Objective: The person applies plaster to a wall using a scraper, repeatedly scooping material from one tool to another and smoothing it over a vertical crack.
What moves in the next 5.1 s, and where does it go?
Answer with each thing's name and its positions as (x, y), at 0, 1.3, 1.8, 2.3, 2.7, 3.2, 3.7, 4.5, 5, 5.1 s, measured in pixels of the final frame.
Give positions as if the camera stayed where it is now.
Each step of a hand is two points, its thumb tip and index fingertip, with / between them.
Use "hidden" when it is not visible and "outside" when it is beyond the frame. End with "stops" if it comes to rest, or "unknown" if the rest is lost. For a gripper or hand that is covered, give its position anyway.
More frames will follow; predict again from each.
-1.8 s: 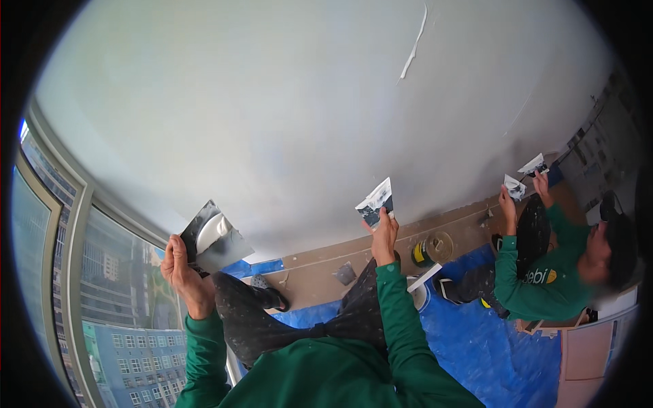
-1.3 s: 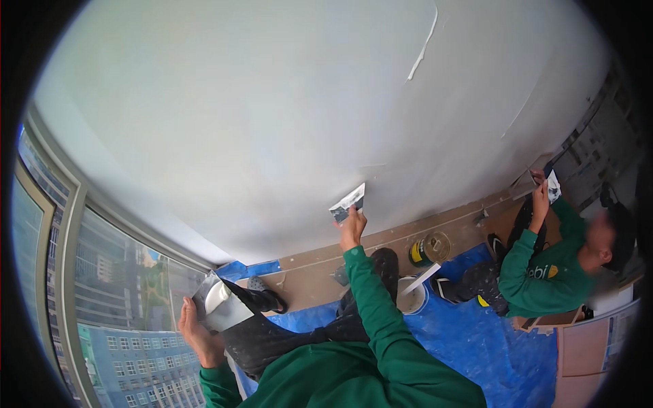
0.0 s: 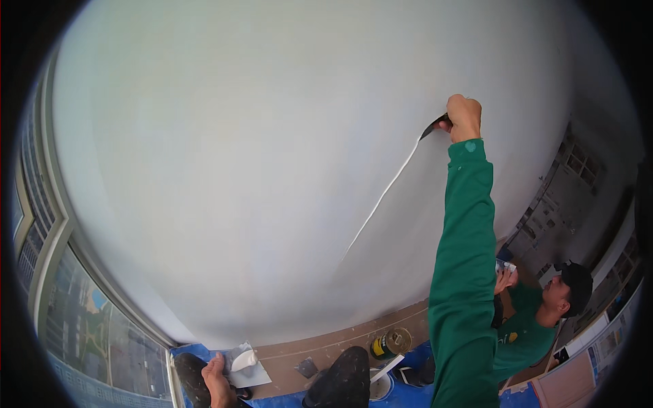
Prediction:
shiny steel scraper blade: (245, 367) (326, 302) (335, 300) (232, 349) (214, 389) (227, 382) (236, 376) (248, 364) (291, 312) (301, 310)
dark blue plaster-stained scraper: (436, 125) (358, 298) (351, 317) (327, 313) (311, 289) (315, 299) (355, 215) (386, 138) (362, 302) (364, 308)
left hand: (215, 353)/(228, 356) (299, 286)/(309, 292) (318, 294)/(325, 302) (196, 338)/(208, 341) (182, 379)/(192, 376) (195, 369)/(205, 367) (205, 362)/(216, 365) (220, 352)/(229, 351) (266, 299)/(278, 298) (278, 299)/(290, 297)
right hand: (452, 106)/(445, 107) (359, 313)/(350, 304) (365, 338)/(347, 317) (337, 316)/(331, 310) (322, 278)/(322, 278) (319, 298)/(321, 298) (376, 207)/(372, 202) (402, 136)/(398, 137) (378, 311)/(373, 296) (380, 318)/(375, 300)

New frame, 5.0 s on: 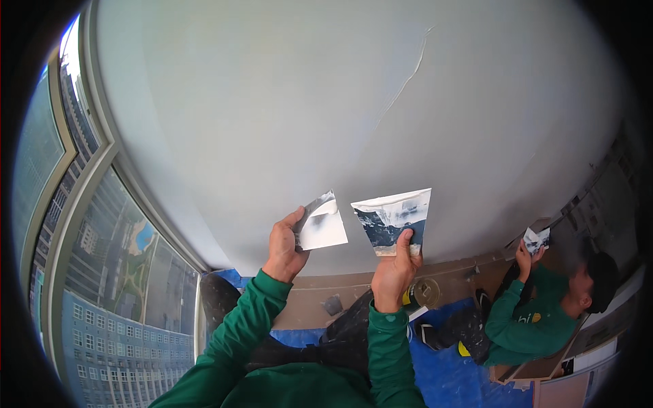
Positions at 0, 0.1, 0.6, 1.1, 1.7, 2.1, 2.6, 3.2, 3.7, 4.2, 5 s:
shiny steel scraper blade: (321, 223) (332, 223) (318, 223) (336, 259) (252, 287) (261, 293) (275, 286) (301, 236) (226, 270) (235, 288) (288, 276)
dark blue plaster-stained scraper: (394, 219) (395, 224) (358, 252) (354, 250) (366, 229) (406, 152) outside (333, 242) (416, 219) (331, 235) (424, 331)
left hand: (299, 207)/(311, 208) (311, 208)/(323, 208) (293, 205)/(302, 211) (314, 243)/(328, 247) (232, 270)/(244, 270) (243, 278)/(258, 278) (258, 270)/(271, 269) (283, 217)/(297, 219) (207, 255)/(222, 252) (218, 270)/(230, 268) (267, 257)/(282, 255)
right hand: (409, 231)/(406, 217) (409, 237)/(408, 220) (358, 261)/(358, 245) (362, 250)/(353, 247) (374, 230)/(371, 231) (426, 145)/(420, 146) outside (334, 265)/(335, 239) (418, 222)/(415, 220) (330, 245)/(332, 239) (429, 336)/(426, 333)

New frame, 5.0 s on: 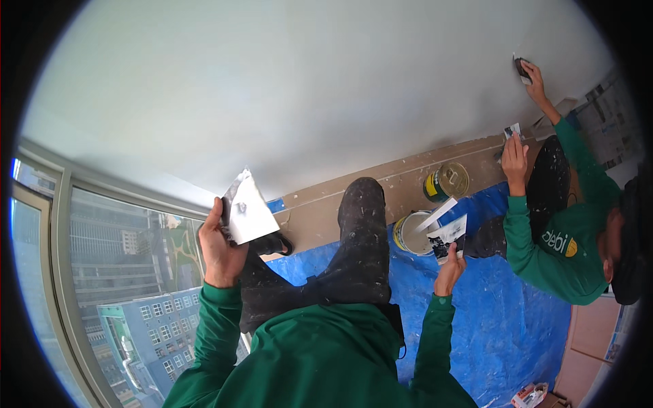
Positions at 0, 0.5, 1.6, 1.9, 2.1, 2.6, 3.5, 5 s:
shiny steel scraper blade: (248, 210) (293, 165) (298, 181) (283, 184) (318, 182) (321, 194) (299, 202) (412, 225)
dark blue plaster-stained scraper: (448, 237) (339, 209) (353, 218) (448, 221) (443, 247) (433, 211) (418, 239) (453, 239)
left hand: (216, 199)/(234, 189) (272, 188)/(283, 171) (262, 166)/(281, 165) (246, 160)/(279, 157) (290, 154)/(315, 158) (301, 165)/(317, 169) (277, 169)/(295, 172) (409, 212)/(403, 219)
right hand: (454, 243)/(451, 239) (368, 214)/(362, 203) (366, 225)/(349, 202) (452, 234)/(452, 225) (447, 251)/(446, 247) (440, 215)/(441, 210) (420, 238)/(423, 240) (452, 255)/(455, 248)

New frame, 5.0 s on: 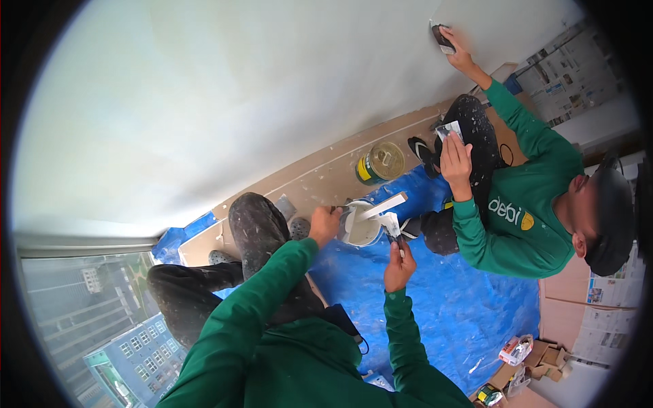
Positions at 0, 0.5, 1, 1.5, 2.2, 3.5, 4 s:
shiny steel scraper blade: (345, 220) (388, 222) (380, 212) (344, 186) (375, 228) (234, 170) (211, 146)
dark blue plaster-stained scraper: (392, 227) (422, 244) (407, 234) (433, 197) hidden (389, 186) (308, 187)
left hand: (340, 208)/(335, 215) (368, 198)/(382, 207) (355, 186)/(377, 191) (296, 157)/(327, 161) (340, 196)/(363, 197) (197, 162)/(219, 170) (189, 187)/(205, 188)
right hand: (394, 244)/(396, 236) (423, 260)/(428, 245) (416, 266)/(415, 243) (439, 225)/(442, 204) (408, 200)/(388, 183) (443, 202)/(433, 169) (342, 192)/(340, 170)

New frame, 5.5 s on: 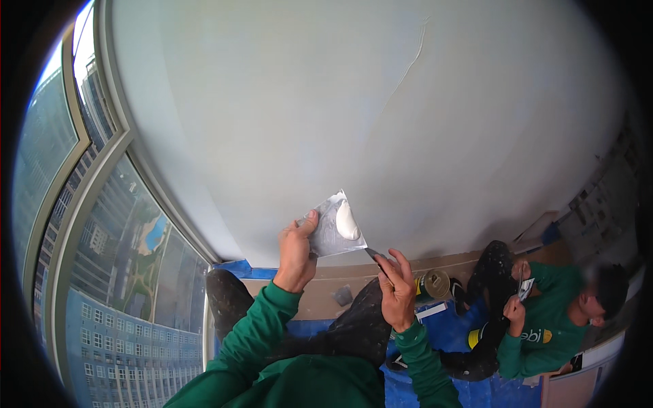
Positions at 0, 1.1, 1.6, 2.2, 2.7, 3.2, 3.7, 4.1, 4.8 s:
shiny steel scraper blade: (336, 226) (229, 286) (235, 293) (246, 285) (255, 270) (259, 274) (223, 295) (233, 293) (251, 294)
dark blue plaster-stained scraper: (379, 259) (347, 221) (352, 222) (360, 150) (401, 42) (398, 51) (380, 196) (354, 232) (364, 232)
left hand: (313, 210)/(317, 214) (199, 273)/(217, 265) (207, 278)/(222, 272) (220, 269)/(237, 265) (228, 255)/(247, 250) (231, 258)/(252, 254) (197, 282)/(211, 274) (206, 278)/(220, 270) (229, 277)/(246, 276)
right hand: (383, 274)/(380, 258) (356, 221)/(355, 217) (358, 222)/(359, 220) (375, 143)/(376, 144) (426, 27)/(419, 27) (411, 45)/(407, 46) (367, 202)/(376, 199) (350, 233)/(345, 232) (370, 234)/(370, 233)

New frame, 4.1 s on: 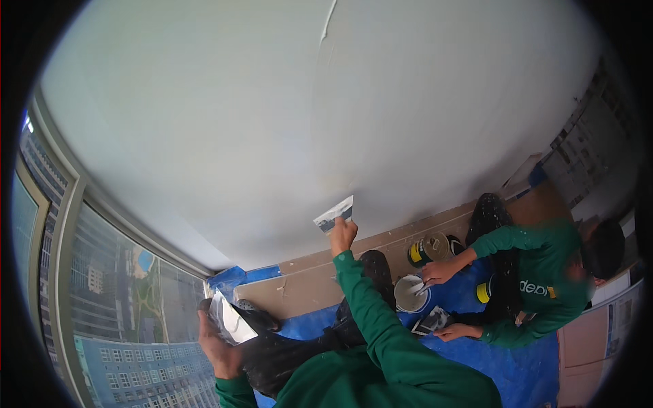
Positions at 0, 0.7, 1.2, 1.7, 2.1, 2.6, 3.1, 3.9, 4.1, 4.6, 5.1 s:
shiny steel scraper blade: (231, 319) (248, 317) (239, 332) (247, 313) (247, 303) (240, 314) (229, 327) (240, 313) (244, 303) (257, 299) (267, 237)
dark blue plaster-stained scraper: (336, 215) (347, 214) (338, 192) (347, 78) outside (392, 103) (357, 172) (361, 152) (369, 99) outside (342, 207)
left hand: (199, 313)/(210, 299) (221, 307)/(237, 301) (210, 326)/(225, 316) (220, 306)/(236, 297) (219, 295)/(238, 285) (211, 307)/(226, 297) (199, 320)/(212, 307) (214, 304)/(229, 295) (219, 293)/(236, 286) (225, 290)/(247, 282) (232, 225)/(247, 223)
right hand: (332, 218)/(327, 218) (353, 214)/(353, 212) (343, 189)/(345, 185) (366, 59)/(363, 58) outside (408, 103)/(399, 99) (342, 177)/(345, 177) (370, 146)/(371, 145) (392, 86)/(389, 84) outside (370, 206)/(357, 196)

